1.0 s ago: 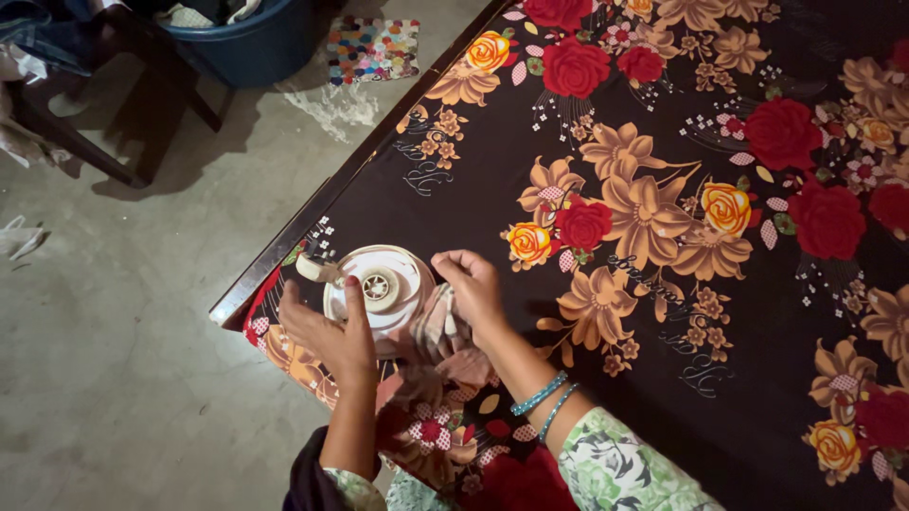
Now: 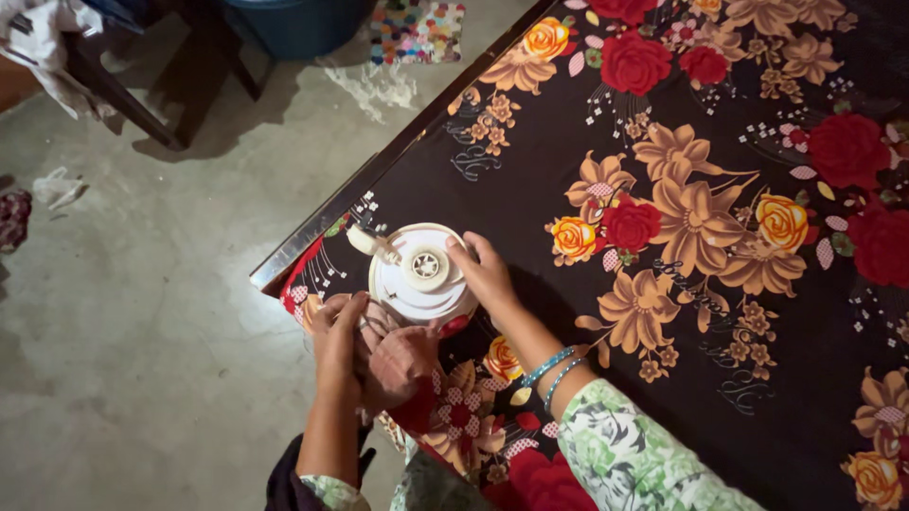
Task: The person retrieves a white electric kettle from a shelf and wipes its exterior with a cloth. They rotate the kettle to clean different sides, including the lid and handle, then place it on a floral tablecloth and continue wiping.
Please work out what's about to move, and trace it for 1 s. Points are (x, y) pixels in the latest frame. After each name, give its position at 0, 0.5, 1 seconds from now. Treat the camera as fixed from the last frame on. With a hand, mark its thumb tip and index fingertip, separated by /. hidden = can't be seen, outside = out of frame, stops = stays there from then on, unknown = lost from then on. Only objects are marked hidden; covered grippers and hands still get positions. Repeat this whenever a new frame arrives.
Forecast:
left hand: (361, 298)/(362, 305) (374, 298)/(391, 306) (369, 297)/(391, 304)

